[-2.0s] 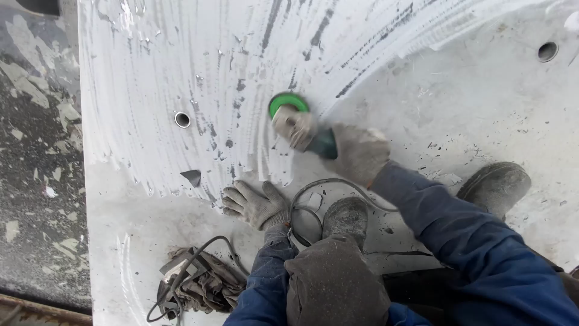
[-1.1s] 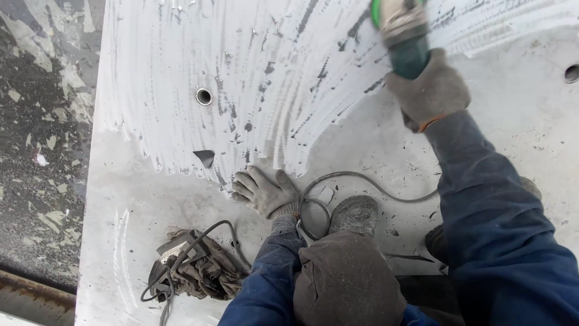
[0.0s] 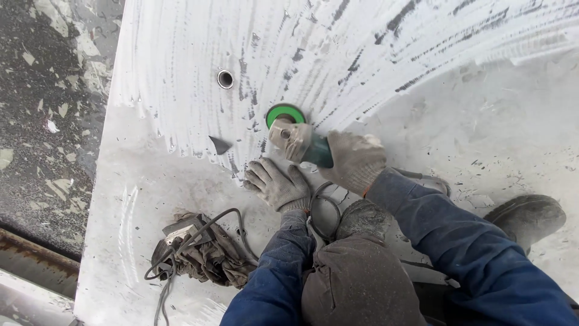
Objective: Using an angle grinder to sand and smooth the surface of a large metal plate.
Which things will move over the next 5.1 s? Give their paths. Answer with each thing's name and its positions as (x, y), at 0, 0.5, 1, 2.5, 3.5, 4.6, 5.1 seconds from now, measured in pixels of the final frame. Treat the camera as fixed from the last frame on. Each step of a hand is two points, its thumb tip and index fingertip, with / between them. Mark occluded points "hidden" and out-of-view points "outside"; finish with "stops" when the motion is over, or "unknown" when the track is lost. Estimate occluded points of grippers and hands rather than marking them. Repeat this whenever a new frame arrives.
angle grinder with green disc: (309, 147) (346, 84) (383, 54) (484, 121) outside outside (476, 149)
left hand: (293, 162)/(259, 158) (292, 161)/(258, 157) (292, 161)/(259, 155) (282, 151)/(246, 143) (275, 157)/(241, 132) (287, 131)/(249, 111) (287, 133)/(248, 108)
right hand: (328, 162)/(338, 140) (353, 118)/(376, 98) (373, 97)/(403, 76) (478, 162)/(498, 150) outside outside (463, 178)/(479, 170)

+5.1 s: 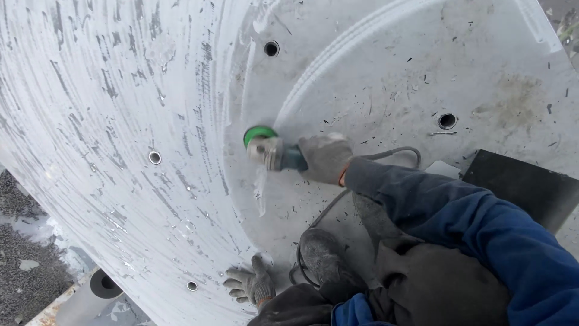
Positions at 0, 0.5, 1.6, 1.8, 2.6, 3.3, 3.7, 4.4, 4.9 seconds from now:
angle grinder with green disc: (284, 155) outside outside (304, 87) outside (293, 133) outside (282, 116) outside
left hand: (255, 256)/(226, 274) (257, 254)/(228, 273) (254, 253)/(225, 267) (254, 254)/(226, 272) (249, 255)/(227, 269) (242, 260)/(224, 272) (249, 248)/(232, 259) (242, 259)/(230, 270) (251, 248)/(234, 259)
right hand: (306, 169)/(310, 150) (456, 35)/(497, 27) (440, 27)/(486, 17) (315, 111)/(329, 89) (468, 18)/(497, 7) (307, 151)/(315, 128) (457, 17)/(496, 7) (296, 133)/(303, 109) (427, 6)/outside

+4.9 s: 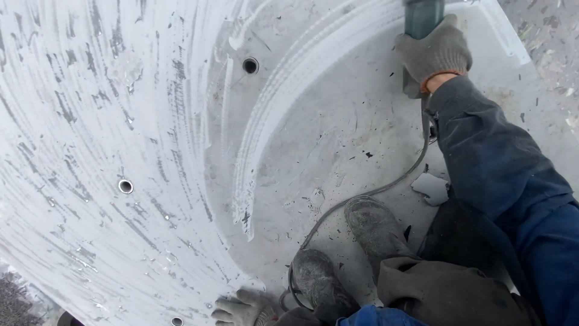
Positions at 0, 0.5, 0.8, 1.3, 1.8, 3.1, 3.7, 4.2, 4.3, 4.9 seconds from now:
angle grinder with green disc: (423, 13) (249, 207) (387, 21) (292, 94) (294, 77) (421, 2) (236, 181) outside outside (233, 228)
left hand: (240, 282)/(221, 295) (233, 295)/(216, 308) (235, 287)/(217, 297) (229, 274)/(196, 297) (233, 272)/(194, 293) (230, 278)/(184, 295) (230, 276)/(180, 292) (228, 276)/(176, 289) (230, 274)/(177, 291) (230, 277)/(178, 293)
right hand: (401, 40)/(438, 29) (279, 210)/(272, 187) (373, 58)/(398, 47) (302, 118)/(318, 97) (300, 110)/(320, 87) (398, 29)/(417, 33) (260, 185)/(257, 165) (391, 21)/(423, 13) (435, 2)/(452, 1) (256, 231)/(246, 210)

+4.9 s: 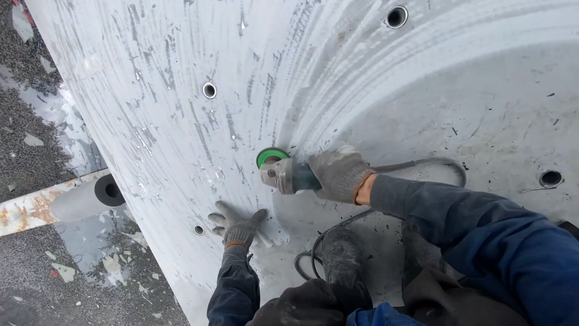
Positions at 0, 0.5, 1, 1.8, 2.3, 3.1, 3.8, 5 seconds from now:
angle grinder with green disc: (298, 176) (460, 0) (318, 135) (330, 98) (299, 192) (304, 187) (313, 180) (397, 81)
right hand: (317, 189)/(318, 165) (449, 24)/(474, 10) (336, 153)/(347, 134) (346, 123)/(360, 104) (324, 195)/(326, 174) (327, 194)/(329, 168) (334, 193)/(335, 169) (400, 117)/(430, 101)

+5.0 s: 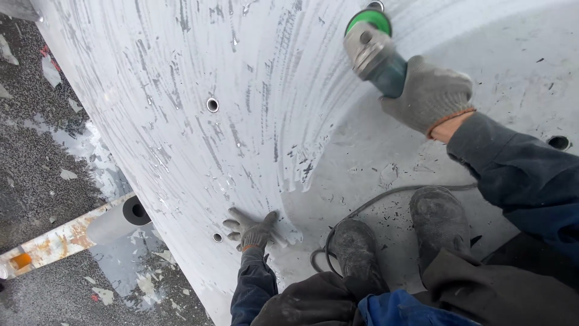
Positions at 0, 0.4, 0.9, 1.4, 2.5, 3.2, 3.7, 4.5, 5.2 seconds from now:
angle grinder with green disc: (382, 65) (357, 113) (326, 128) (344, 13) (296, 132) (302, 137) outside outside outside
left hand: (276, 216)/(229, 212) (275, 216)/(228, 212) (277, 215)/(229, 212) (279, 214)/(232, 210) (270, 219)/(227, 216) (267, 220)/(224, 217) (270, 220)/(223, 214) (269, 217)/(221, 212) (319, 128)/(273, 90)
right hand: (389, 99)/(417, 79) (372, 138)/(388, 118) (346, 146)/(357, 128) (346, 46)/(363, 8) (318, 143)/(319, 122) (325, 151)/(324, 129) outside (411, 3)/outside outside

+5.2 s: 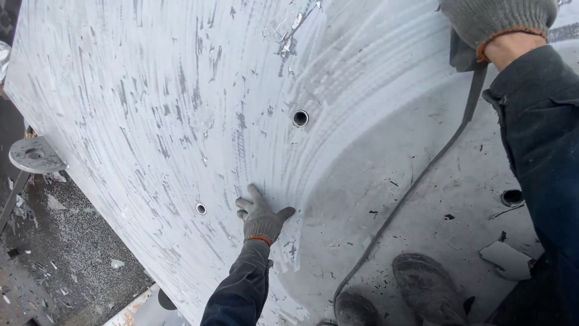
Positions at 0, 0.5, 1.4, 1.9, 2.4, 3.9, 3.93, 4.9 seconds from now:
angle grinder with green disc: (463, 41) (294, 111) (307, 99) (515, 16) (303, 47) (311, 16) (315, 17) outside
left hand: (295, 211)/(248, 186) (295, 213)/(248, 189) (320, 143)/(343, 136) (454, 74)/(433, 80) (301, 105)/(312, 101) (313, 69)/(330, 74) (314, 68)/(331, 75) (383, 35)/(372, 45)
right hand: (387, 62)/(422, 43) (311, 133)/(324, 106) (308, 129)/(333, 117) (471, 34)/(458, 47) (293, 76)/(315, 75) (299, 50)/(323, 48) (306, 46)/(326, 49) outside/(394, 7)

